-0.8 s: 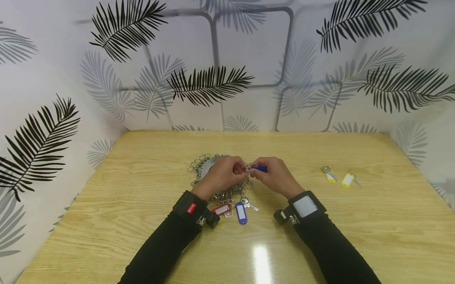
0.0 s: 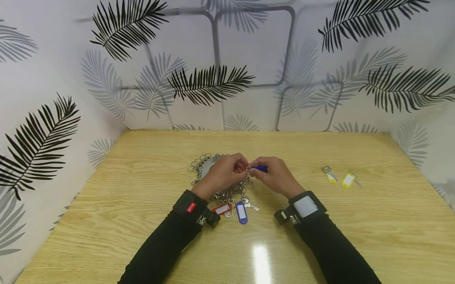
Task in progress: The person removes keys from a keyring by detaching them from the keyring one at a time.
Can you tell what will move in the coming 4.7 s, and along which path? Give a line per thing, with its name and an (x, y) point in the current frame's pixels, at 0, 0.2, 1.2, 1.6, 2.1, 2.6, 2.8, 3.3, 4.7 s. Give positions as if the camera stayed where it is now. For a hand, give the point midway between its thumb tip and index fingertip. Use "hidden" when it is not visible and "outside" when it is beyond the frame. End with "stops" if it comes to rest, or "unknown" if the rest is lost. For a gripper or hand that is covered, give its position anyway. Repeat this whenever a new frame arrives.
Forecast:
key with blue tag: (258, 168) (259, 168) (258, 168) (259, 167) (259, 167) (254, 168) (251, 166) (252, 168) (286, 158)
left hand: (247, 168) (247, 168) (248, 169) (249, 166) (249, 167) (244, 165) (242, 162) (243, 159) (244, 159)
right hand: (249, 168) (249, 168) (248, 168) (249, 167) (249, 167) (246, 168) (246, 167) (249, 159) (281, 156)

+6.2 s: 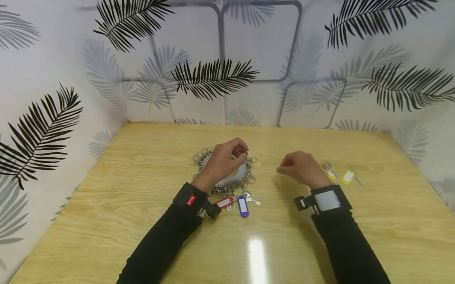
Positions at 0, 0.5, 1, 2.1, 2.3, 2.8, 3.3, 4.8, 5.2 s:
key with blue tag: (244, 205) (244, 205) (249, 212) (251, 203) (250, 191) (253, 181) (259, 183) (257, 177) (256, 178)
left hand: (247, 154) (246, 159) (246, 160) (248, 185) (248, 180) (247, 178) (249, 177) stops
right hand: (277, 169) (248, 195) (249, 195) (257, 190) (255, 179) (250, 170) stops

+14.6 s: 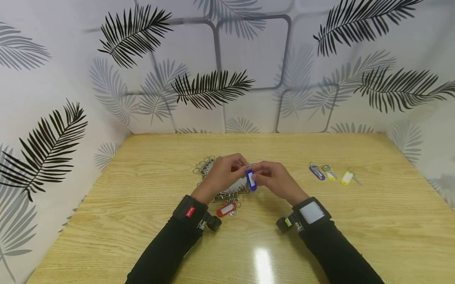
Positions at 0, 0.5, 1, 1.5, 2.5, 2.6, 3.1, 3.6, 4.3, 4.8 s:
key with blue tag: (251, 179) (267, 173) (313, 173) hidden hidden hidden (308, 169) stops
key with red tag: (227, 210) (227, 210) (227, 210) (227, 210) (227, 210) (226, 210) (230, 208) (232, 207) (236, 203) (246, 191)
left hand: (247, 166) (247, 166) (248, 166) (247, 167) (234, 201) (234, 202) (233, 198) (232, 198) (237, 197) (248, 183)
right hand: (250, 171) (265, 165) (308, 167) (300, 171) (282, 170) (280, 170) (250, 197) (249, 199) (249, 202) (248, 185)

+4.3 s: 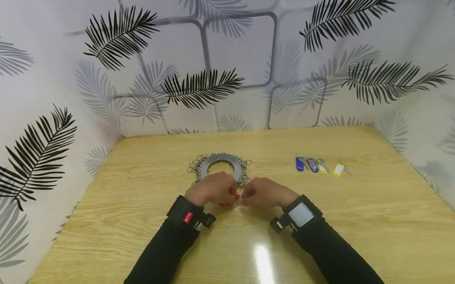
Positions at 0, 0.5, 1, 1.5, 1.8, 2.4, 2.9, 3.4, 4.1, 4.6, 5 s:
key with red tag: (230, 200) (240, 188) (249, 186) (249, 186) (250, 180) (248, 173) (248, 173) (248, 173) (251, 177) (248, 173) (247, 174)
left hand: (230, 194) (241, 180) (239, 177) (240, 182) (240, 179) (241, 175) (246, 180) (244, 176) stops
right hand: (242, 198) (241, 182) (243, 181) (246, 182) (246, 179) (245, 174) (244, 173) (246, 171) stops

